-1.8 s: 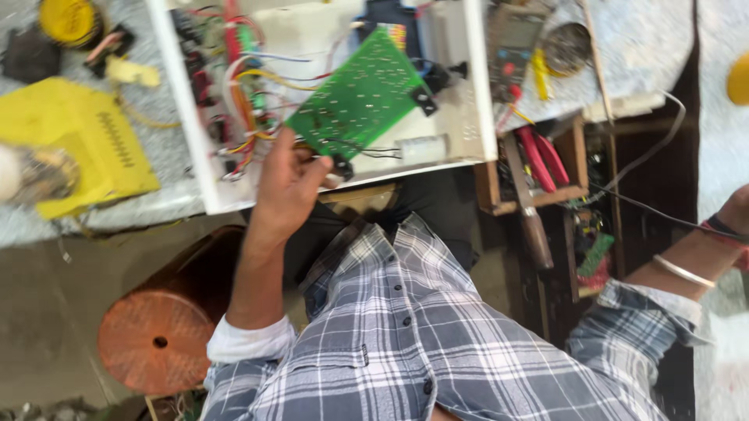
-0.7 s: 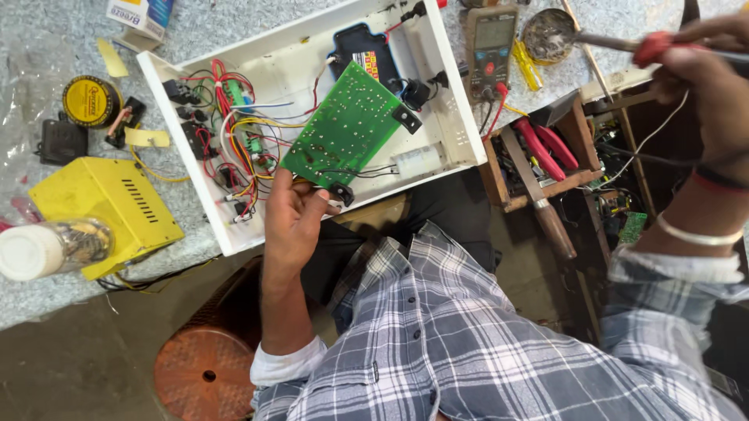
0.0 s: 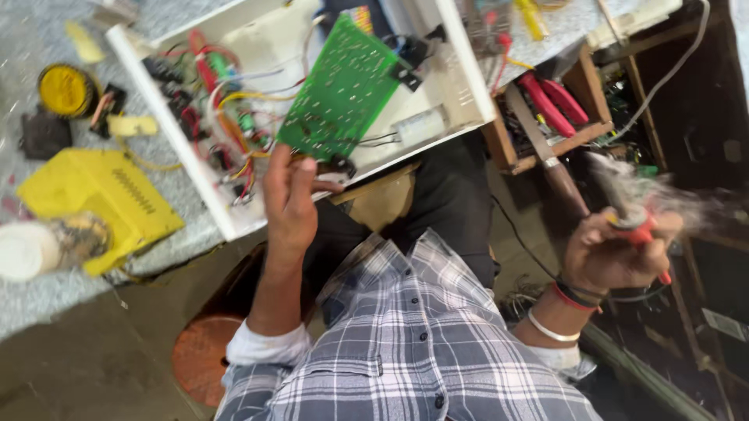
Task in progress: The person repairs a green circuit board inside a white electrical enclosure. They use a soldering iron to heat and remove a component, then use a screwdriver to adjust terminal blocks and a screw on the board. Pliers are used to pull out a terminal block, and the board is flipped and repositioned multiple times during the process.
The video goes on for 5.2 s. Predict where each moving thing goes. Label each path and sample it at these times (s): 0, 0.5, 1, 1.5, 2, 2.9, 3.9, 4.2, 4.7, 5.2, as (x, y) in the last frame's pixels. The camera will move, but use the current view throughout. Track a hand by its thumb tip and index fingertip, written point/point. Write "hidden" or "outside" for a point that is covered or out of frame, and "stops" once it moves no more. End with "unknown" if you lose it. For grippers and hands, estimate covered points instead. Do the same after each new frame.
green circuit board: (344, 91) (350, 70) (354, 73) (356, 70) (356, 71) (359, 73) stops
red-handled soldering iron: (632, 222) (492, 90) (506, 86) (482, 94) (412, 165) (414, 164) (412, 169) (411, 168) (404, 169) (422, 167)
left hand: (310, 158)/(314, 135) (325, 138)/(324, 108) (325, 138)/(327, 111) (319, 134)/(329, 112) (317, 128)/(329, 110) stops
right hand: (672, 232)/(646, 223) (526, 106)/(517, 93) (536, 116)/(535, 84) (497, 125)/(502, 95) (434, 183)/(419, 186) (438, 180)/(425, 189) (440, 184)/(423, 196) (441, 184)/(424, 194) (435, 190)/(413, 194) (452, 188)/(428, 193)

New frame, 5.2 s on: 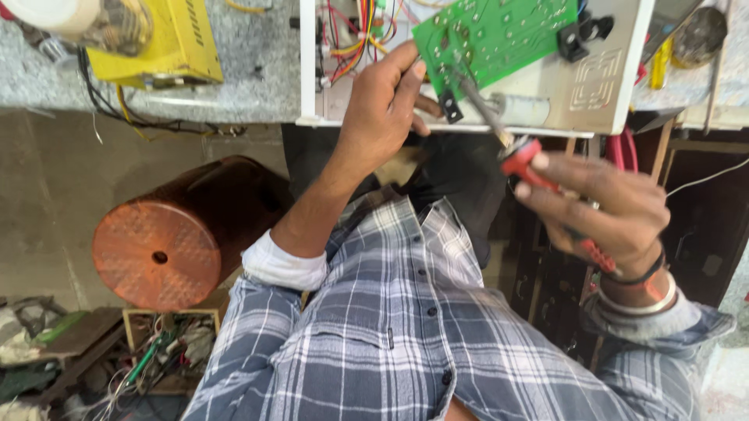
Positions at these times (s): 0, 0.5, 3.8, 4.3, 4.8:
green circuit board: (497, 35) (499, 34) (422, 40) (460, 25) (468, 23)
red-handled soldering iron: (521, 157) (512, 156) (736, 74) stops
yellow screwdriver: (659, 63) (659, 63) (659, 63) (659, 56) (739, 16)
left hand: (423, 63)/(441, 53) (424, 65)/(441, 48) (372, 91)/(366, 57) (402, 86)/(388, 34) (413, 80)/(400, 29)

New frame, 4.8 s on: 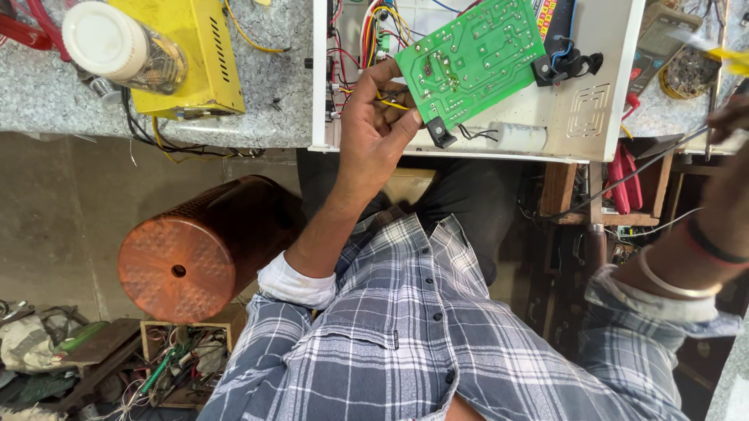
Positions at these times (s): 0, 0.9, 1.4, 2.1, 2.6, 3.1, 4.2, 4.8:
green circuit board: (470, 61) (506, 90) (463, 132) (456, 111) (450, 122) stops
yellow screwdriver: (728, 57) (649, 41) (535, 191) (546, 106) (478, 106) (472, 113) (461, 125) (440, 128)
left hand: (419, 113)/(406, 67) (428, 100)/(422, 73) (417, 102)/(410, 63) (401, 120)/(379, 47) (404, 111)/(391, 58) (406, 105)/(388, 62) (409, 106)/(389, 51) (414, 105)/(391, 52)
right hand: (718, 108)/(718, 108) (591, 73)/(648, 41) (511, 185)/(535, 210) (585, 128)/(563, 92) (462, 119)/(480, 92) (466, 124)/(478, 105) (474, 141)/(522, 109) (466, 146)/(524, 107)

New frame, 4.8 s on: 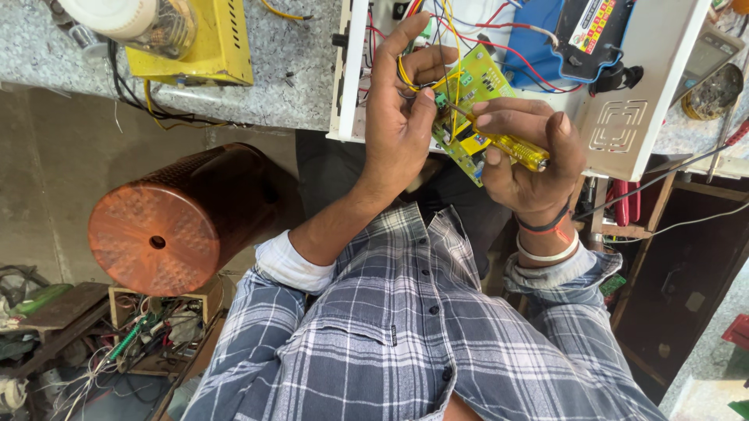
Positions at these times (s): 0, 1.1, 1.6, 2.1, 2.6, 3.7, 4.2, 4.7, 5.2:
yellow screwdriver: (506, 143) hidden (476, 90) (506, 92) (477, 95) (480, 98) (479, 98) (516, 110) (508, 111)
left hand: (431, 90)/(417, 31) (432, 83)/(413, 19) (431, 84)/(414, 20) (429, 85)/(409, 16) (426, 88)/(408, 15) (431, 84)/(412, 9) (434, 80)/(413, 14) stops
right hand: (487, 143)/(567, 115) (487, 124)/(489, 84) (471, 112)/(514, 92) (480, 109)/(535, 85) (479, 121)/(490, 84) (473, 122)/(490, 81) (483, 120)/(497, 82) (491, 126)/(517, 102) (485, 127)/(503, 97)

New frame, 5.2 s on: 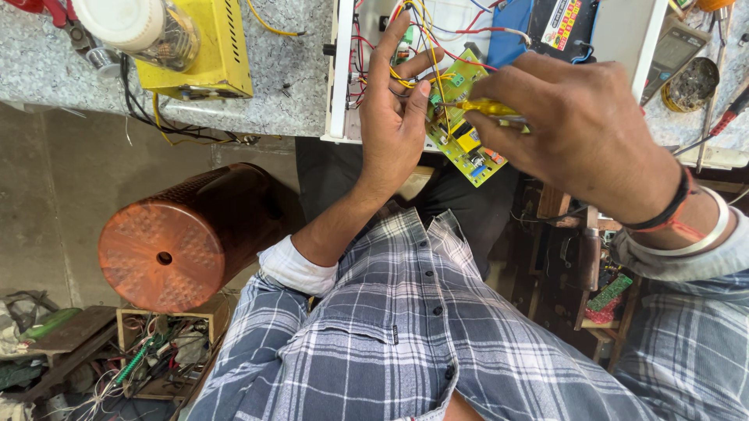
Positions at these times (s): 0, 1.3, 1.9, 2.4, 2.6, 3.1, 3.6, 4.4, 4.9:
yellow screwdriver: (491, 108) (462, 104) (521, 94) (586, 83) (542, 110) (461, 127) (511, 99) (538, 98) (524, 122)
left hand: (426, 87)/(403, 31) (428, 90)/(407, 28) (421, 94)/(404, 30) (413, 97)/(395, 30) (429, 105)/(413, 31) (434, 97)/(411, 35) (452, 107)/(418, 36) (445, 114)/(427, 45) (416, 89)/(401, 45)
right hand: (471, 124)/(486, 95) (456, 114)/(479, 95) (460, 124)/(477, 94) (534, 86)/(554, 79) (510, 109)/(512, 98) (439, 137)/(453, 124) (464, 111)/(487, 111) (494, 100)/(511, 88) (474, 179)/(506, 110)

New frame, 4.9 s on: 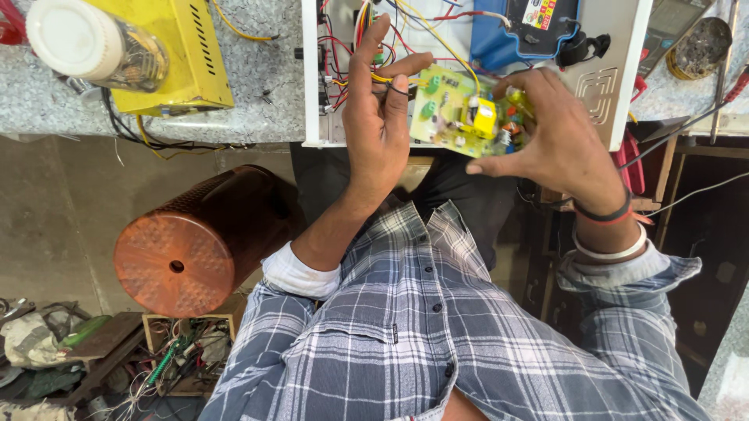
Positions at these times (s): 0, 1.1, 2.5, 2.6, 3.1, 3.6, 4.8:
green circuit board: (466, 112) (477, 102) (476, 108) (474, 108) (466, 111) (469, 110) (477, 117)
yellow screwdriver: (521, 102) (575, 112) (535, 48) (527, 54) (493, 82) hidden (497, 78)
left hand: (402, 79)/(383, 33) (424, 78)/(425, 58) (437, 98)/(432, 65) (436, 98)/(432, 65) (431, 99)/(430, 60) (431, 97)/(431, 62) (433, 112)/(441, 87)
right hand: (472, 166)/(501, 91) (589, 112)/(587, 94) (495, 61)/(541, 32) (486, 68)/(533, 40) (482, 105)/(513, 73) (466, 92)/(494, 72) (489, 101)/(505, 55)

